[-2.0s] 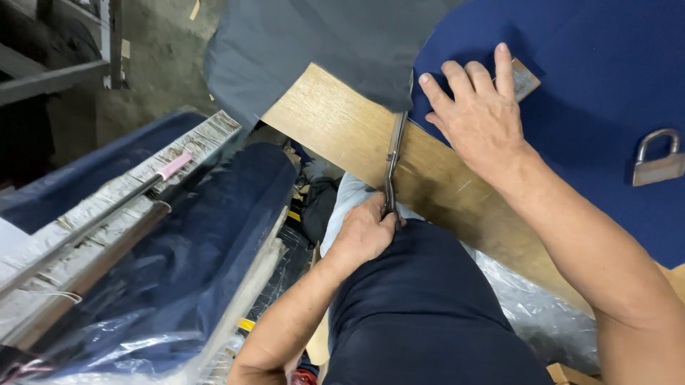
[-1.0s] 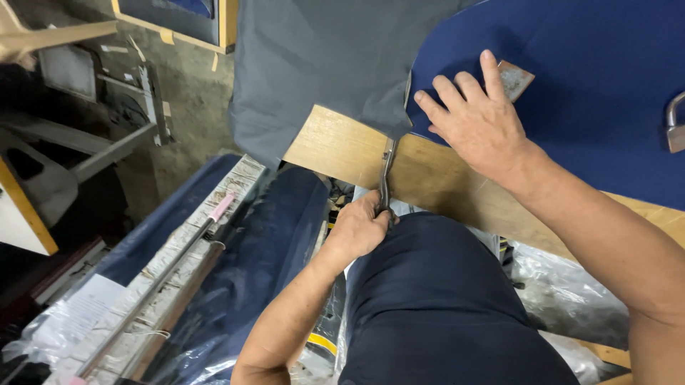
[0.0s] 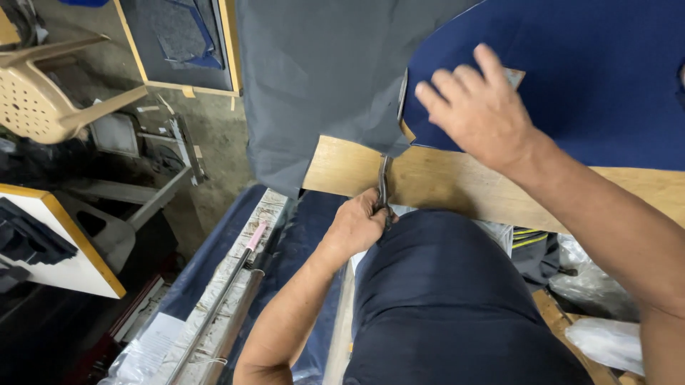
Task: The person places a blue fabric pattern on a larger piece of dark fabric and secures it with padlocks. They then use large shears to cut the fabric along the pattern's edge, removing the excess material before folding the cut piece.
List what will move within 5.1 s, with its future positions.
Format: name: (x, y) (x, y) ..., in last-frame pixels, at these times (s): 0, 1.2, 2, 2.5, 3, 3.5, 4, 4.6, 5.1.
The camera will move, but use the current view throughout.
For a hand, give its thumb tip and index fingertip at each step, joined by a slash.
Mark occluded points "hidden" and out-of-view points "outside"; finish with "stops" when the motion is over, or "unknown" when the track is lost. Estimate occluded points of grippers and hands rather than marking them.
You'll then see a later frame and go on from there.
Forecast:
large metal shears: (383, 176) (350, 153) (347, 138) (347, 107) (357, 88) (370, 72) (382, 59) (394, 44) (407, 36)
left hand: (378, 212)/(389, 212) (336, 180)/(347, 184) (332, 170)/(340, 172) (317, 155)/(329, 150) (316, 142)/(327, 152) (332, 122)/(333, 136) (333, 108)/(332, 116) (350, 105)/(340, 103) (366, 94)/(356, 92)
right hand: (432, 92)/(431, 92) (429, 103)/(428, 54) (428, 103)/(421, 51) (425, 101)/(418, 49) (448, 89)/(421, 50) (454, 101)/(423, 50) (448, 94)/(423, 52) (540, 20)/outside (531, 23)/outside

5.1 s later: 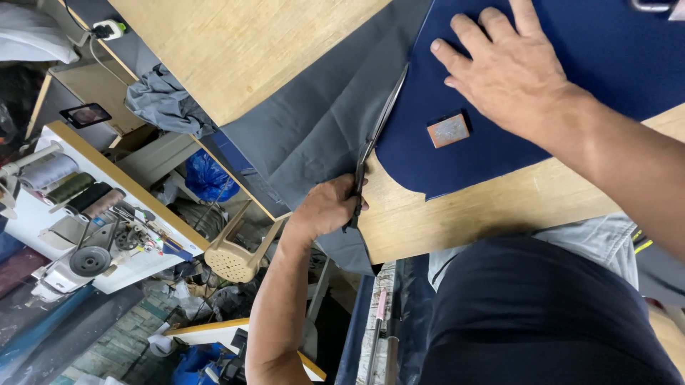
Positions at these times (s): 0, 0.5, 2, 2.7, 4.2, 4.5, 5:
large metal shears: (368, 148) (377, 134) (393, 110) (400, 97) (500, 47) (352, 180) (346, 184)
left hand: (361, 203)/(357, 202) (367, 190)/(359, 192) (386, 167)/(373, 173) (397, 159)/(381, 163) (557, 98)/(562, 78) (393, 201)/(390, 198) (385, 213)/(371, 205)
right hand: (448, 80)/(439, 41) (454, 74)/(438, 38) (461, 70)/(442, 35) (464, 71)/(443, 36) (517, 2)/outside (471, 34)/outside (467, 236)/(450, 222)

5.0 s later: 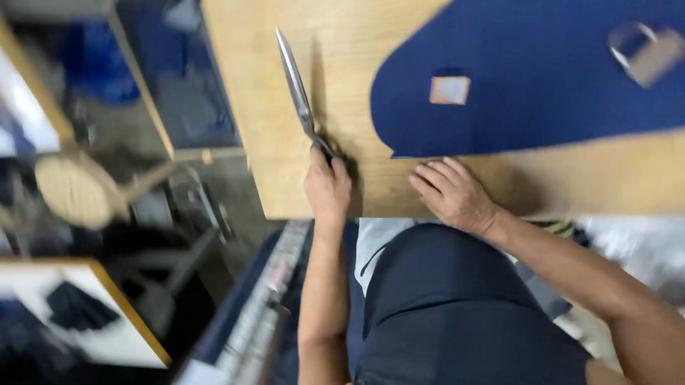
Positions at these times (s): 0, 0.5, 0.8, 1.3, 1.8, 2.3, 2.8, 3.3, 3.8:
large metal shears: (305, 112) (312, 107) (311, 106) (333, 51) outside outside outside outside outside
left hand: (335, 159)/(322, 147) (337, 153)/(325, 136) (336, 153)/(328, 140) (332, 113)/(328, 97) outside outside outside outside outside
right hand: (417, 194)/(408, 175) (437, 198)/(432, 177) (433, 200)/(429, 181) (509, 112)/(529, 88) (494, 59)/outside (491, 57)/outside (490, 58)/outside (490, 55)/outside (494, 50)/outside

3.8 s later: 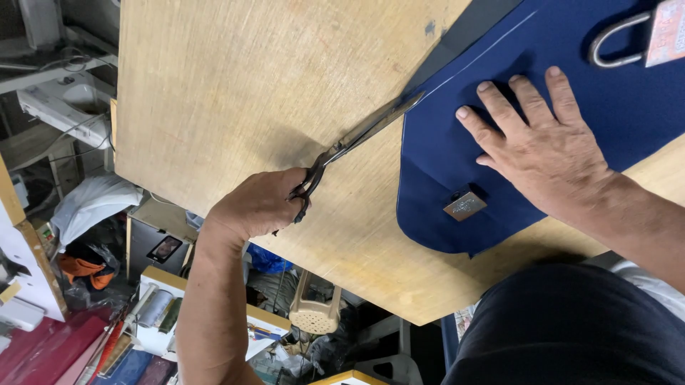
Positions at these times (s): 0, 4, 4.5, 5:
large metal shears: (337, 150) (502, 53) (546, 23) (573, 2)
left hand: (301, 202)/(299, 204) (469, 120)/(473, 119) (507, 97)/(512, 108) (541, 71)/(538, 77)

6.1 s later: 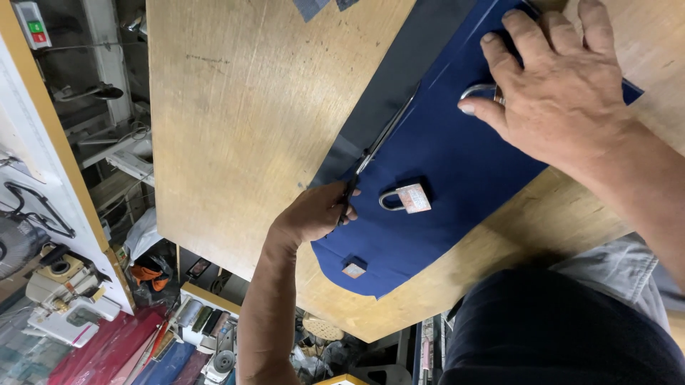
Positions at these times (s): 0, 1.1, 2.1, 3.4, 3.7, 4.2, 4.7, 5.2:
large metal shears: (364, 163) (385, 133) (399, 107) (289, 262) (296, 272) stops
dark fabric strip: (387, 86) (387, 86) (387, 86) (387, 86) (347, 69) (356, 184) hidden hidden
large rusty padlock: (409, 199) (409, 199) (409, 199) (409, 199) (409, 199) (414, 200) (373, 253) (341, 295)
large rusty padlock: (485, 96) (485, 96) (485, 96) hidden outside stops
left hand: (336, 203)/(359, 201) (365, 173)/(384, 169) (386, 146)/(404, 145) (306, 272)/(304, 269) (319, 181)/(303, 175) (329, 323)/(333, 324) (428, 344)/(426, 339) (398, 305)/(397, 303)
right hand: (460, 106)/(492, 35) (470, 96)/(494, 22) (475, 96)/(489, 27) unknown

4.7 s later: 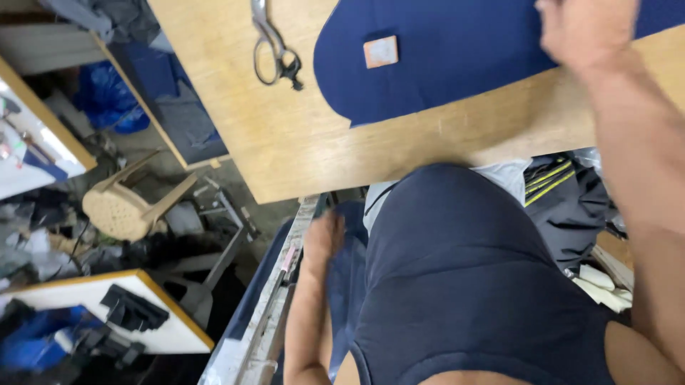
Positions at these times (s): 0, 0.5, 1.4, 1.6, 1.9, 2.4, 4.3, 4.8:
blue fabric pattern: (476, 43) (476, 43) (476, 43) (476, 43) outside (470, 3) (387, 44) (408, 25)
small padlock: (381, 51) (369, 60) hidden hidden hidden hidden hidden hidden
large rusty padlock: (453, 14) (363, 49) outside outside outside outside outside hidden
left hand: (341, 217)/(335, 215) (355, 149)/(350, 150) (370, 116)/(367, 108) (458, 82)/(456, 66) (630, 11)/outside outside (351, 56)/(343, 48) (563, 1)/outside
right hand: (541, 1)/(561, 1) (364, 77)/(375, 27) outside unknown

